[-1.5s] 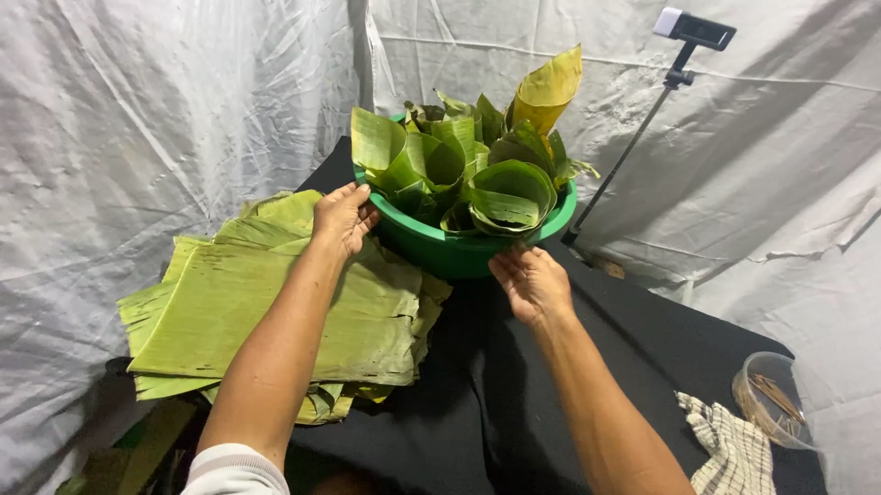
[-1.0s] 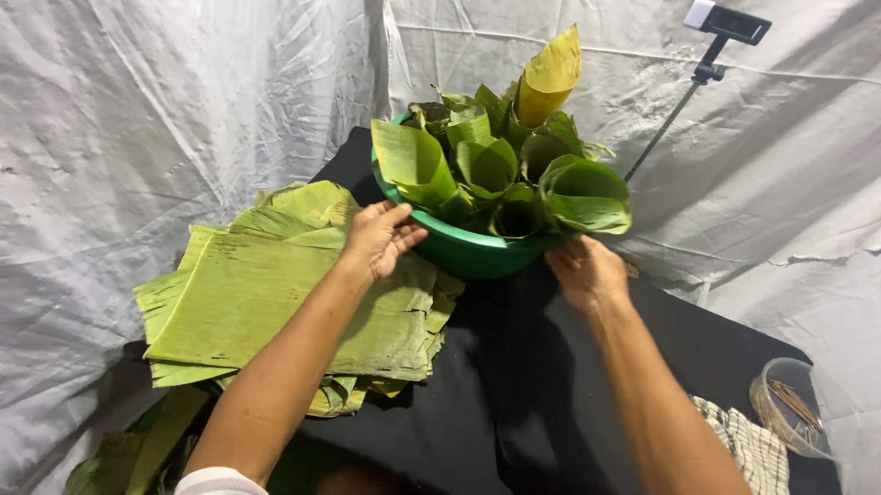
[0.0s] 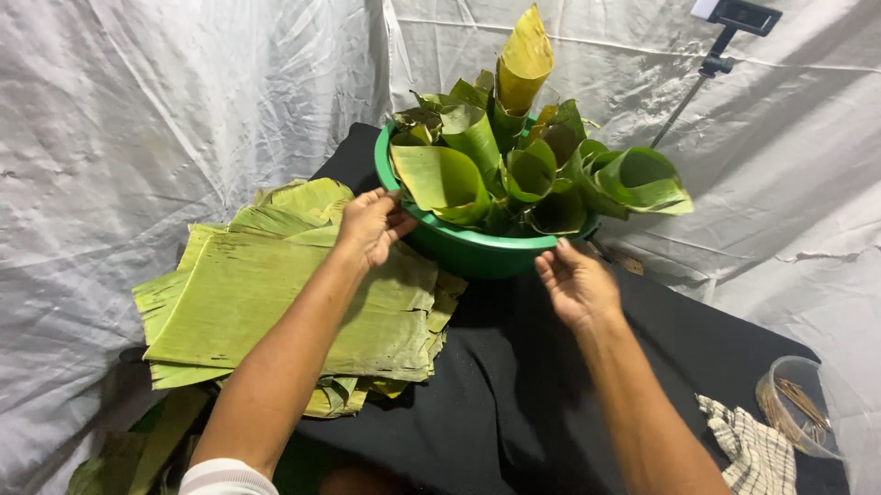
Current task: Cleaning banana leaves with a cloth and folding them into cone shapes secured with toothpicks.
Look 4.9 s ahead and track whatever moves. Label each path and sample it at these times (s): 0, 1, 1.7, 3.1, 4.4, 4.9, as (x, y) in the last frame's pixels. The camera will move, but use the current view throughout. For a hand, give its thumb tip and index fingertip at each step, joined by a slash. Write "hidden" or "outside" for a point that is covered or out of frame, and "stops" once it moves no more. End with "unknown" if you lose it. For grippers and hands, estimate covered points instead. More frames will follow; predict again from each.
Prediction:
green plastic basin of leaf cones: (490, 201) (502, 204) (504, 209) (522, 207) stops
banana leaf piece: (292, 305) (292, 305) (292, 305) (339, 290) (607, 408) (640, 423)
white checkered cloth: (752, 448) (752, 448) (752, 448) (752, 448) (752, 448) (764, 462)
left hand: (400, 192)/(391, 189) (426, 208)/(414, 209) (438, 229)/(432, 233) (206, 256)/(201, 252) (514, 336)/(505, 338) (539, 373)/(539, 329)
right hand: (562, 240)/(565, 243) (585, 244)/(598, 245) (587, 246)/(594, 248) (448, 323)/(455, 318) (699, 443)/(714, 438) (735, 476)/(770, 461)

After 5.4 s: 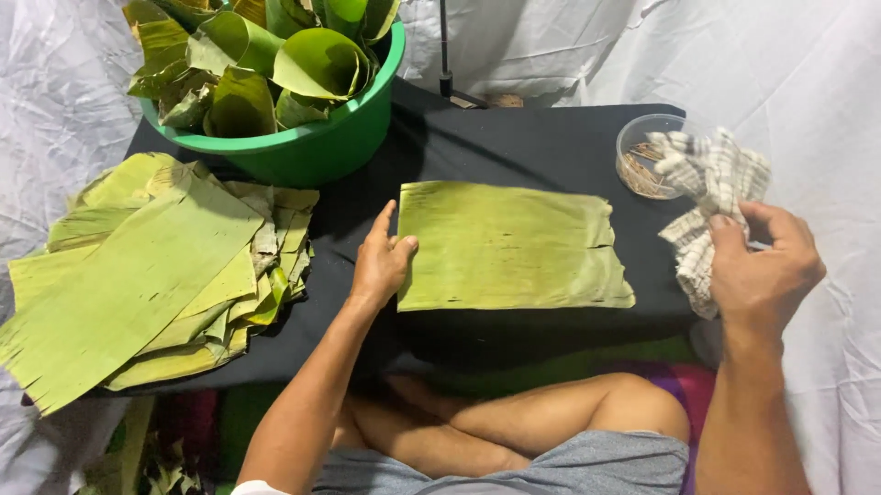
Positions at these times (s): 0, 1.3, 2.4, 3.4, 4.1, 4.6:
white checkered cloth: (708, 206) (566, 227) (499, 218) (483, 258) (464, 259) (603, 242)
left hand: (410, 245)/(390, 205) (431, 261)/(425, 236) stops
right hand: (726, 223)/(743, 208) (543, 232)/(550, 200) (488, 221)/(492, 193) (467, 258)/(470, 228) (463, 252)/(460, 228) (596, 238)/(598, 213)

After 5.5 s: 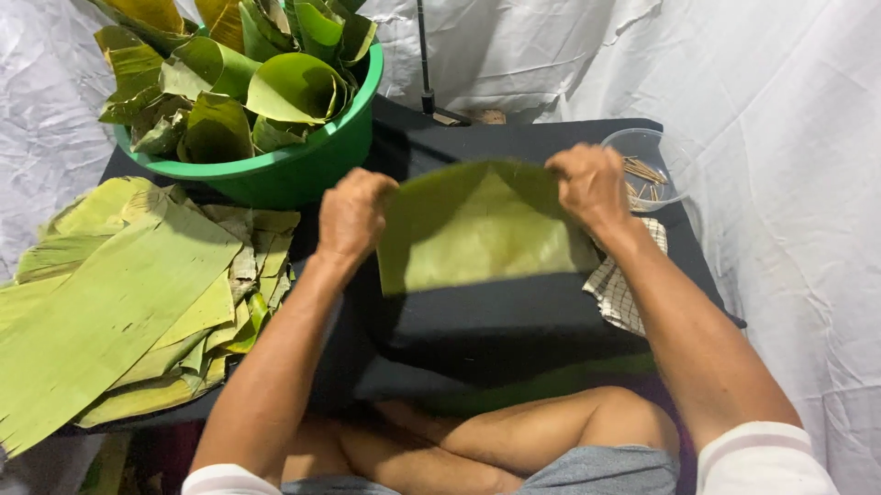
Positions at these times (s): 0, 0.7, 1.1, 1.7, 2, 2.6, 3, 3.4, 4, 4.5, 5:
banana leaf piece: (485, 226) (489, 255) (485, 257) (496, 254) (493, 253) (493, 256) (492, 249) (490, 254) (494, 253) (513, 272) (495, 289)
white checkered cloth: (626, 275) (625, 246) (667, 253) (414, 257) (453, 231) (450, 237) (462, 241) (627, 254) (665, 308) stops
left hand: (377, 197)/(395, 191) (401, 321)/(399, 306) (385, 300)/(390, 283) (399, 291)/(391, 261) (401, 289)/(388, 261) (401, 293)/(388, 263) (401, 291)/(388, 262) (400, 294)/(389, 264) (403, 315)/(406, 307) (399, 324)/(402, 316) (379, 233)/(381, 217)
right hand: (560, 166)/(554, 170) (602, 281)/(609, 245) (690, 257)/(698, 234) (416, 272)/(414, 240) (440, 257)/(453, 227) (480, 250)/(470, 223) (463, 264)/(470, 235) (628, 257)/(632, 234) (605, 277)/(601, 277) (643, 300)/(630, 285) (612, 208)/(610, 198)

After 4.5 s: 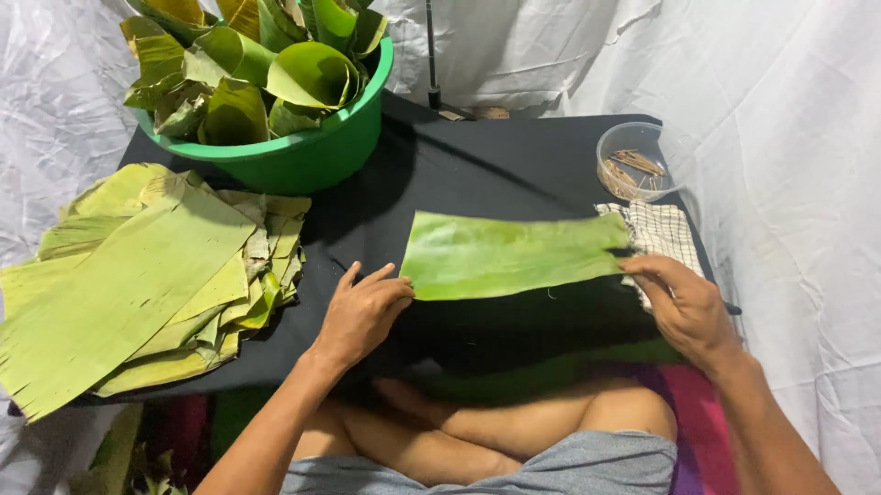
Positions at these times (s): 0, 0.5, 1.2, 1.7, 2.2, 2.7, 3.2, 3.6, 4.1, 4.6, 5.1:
banana leaf piece: (515, 254) (497, 271) (488, 258) (491, 251) (487, 255) (480, 255) (484, 254) (482, 252) (480, 264) stops
left hand: (404, 304)/(407, 296) (387, 216)/(389, 201) (453, 279)/(442, 250) (458, 284)/(441, 248) (465, 285)/(449, 250) (480, 261)/(472, 234) (484, 270)/(472, 237) (484, 271)/(473, 235) (484, 267)/(474, 236) (478, 215)/(476, 183) (465, 230)/(475, 221)
right hand: (639, 282)/(627, 267) (610, 196)/(609, 186) (559, 241)/(579, 205) (566, 222)/(562, 217) (563, 236)/(560, 229) (563, 244)/(561, 232) (582, 210)/(571, 215) (556, 218)/(555, 218) (556, 256)/(525, 238) (524, 275)/(510, 262) (569, 298)/(575, 241)

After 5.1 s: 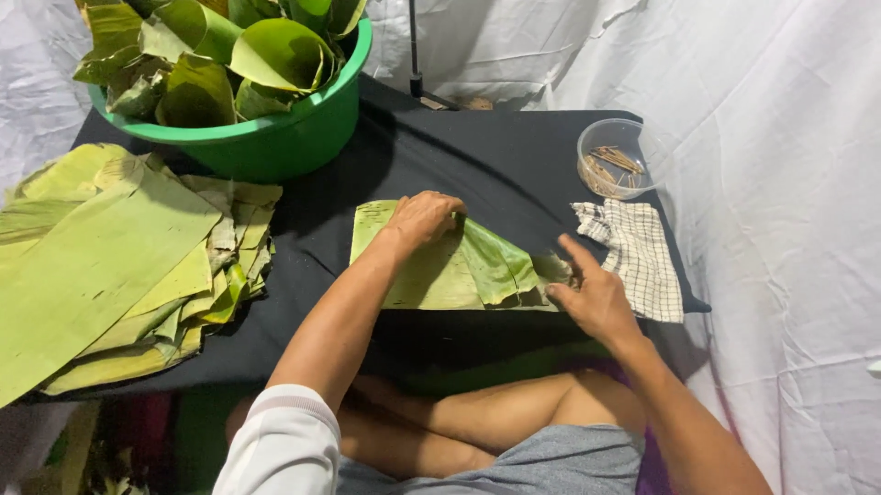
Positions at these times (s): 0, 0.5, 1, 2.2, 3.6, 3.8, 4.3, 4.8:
banana leaf piece: (461, 261) (464, 264) (469, 266) (475, 221) (489, 233) (492, 244) (483, 289) (479, 292)
left hand: (452, 223)/(462, 214) (447, 214)/(446, 215) (435, 231)/(437, 228) (429, 237)/(440, 211) (480, 284)/(504, 276) (456, 279)/(483, 263) (445, 242)/(442, 184) (463, 264)/(452, 188)
right hand: (555, 297)/(563, 239) (555, 271)/(541, 275) (523, 338)/(528, 310) (539, 302)/(558, 266) (482, 246)/(513, 222) (495, 259)/(494, 235) (474, 293)/(477, 251) (457, 295)/(468, 249)

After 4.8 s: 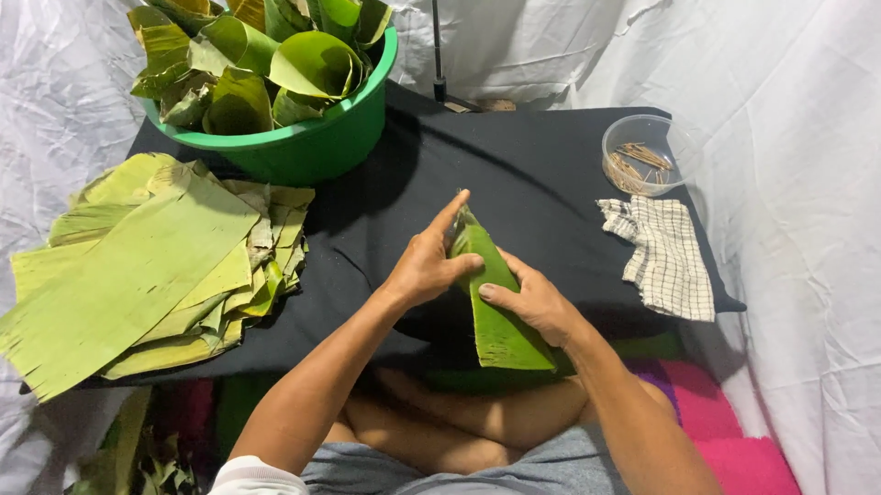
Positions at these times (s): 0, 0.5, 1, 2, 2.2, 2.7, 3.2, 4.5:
banana leaf piece: (496, 292) (467, 271) (470, 271) (449, 262) (447, 263) (467, 252) (510, 218) (500, 223)
left hand: (479, 264)/(467, 191) (466, 240)/(441, 198) (473, 280)/(470, 208) (456, 264)/(431, 207) (456, 269)/(432, 211) (482, 261)/(461, 209) (529, 227)/(512, 187) (515, 232)/(497, 194)
right hand: (474, 294)/(484, 250) (498, 325)/(492, 261) (483, 331)/(494, 255) (521, 272)/(517, 262) (518, 274)/(517, 264) (563, 249)/(562, 242) (642, 163)/(634, 158) (616, 166)/(609, 156)

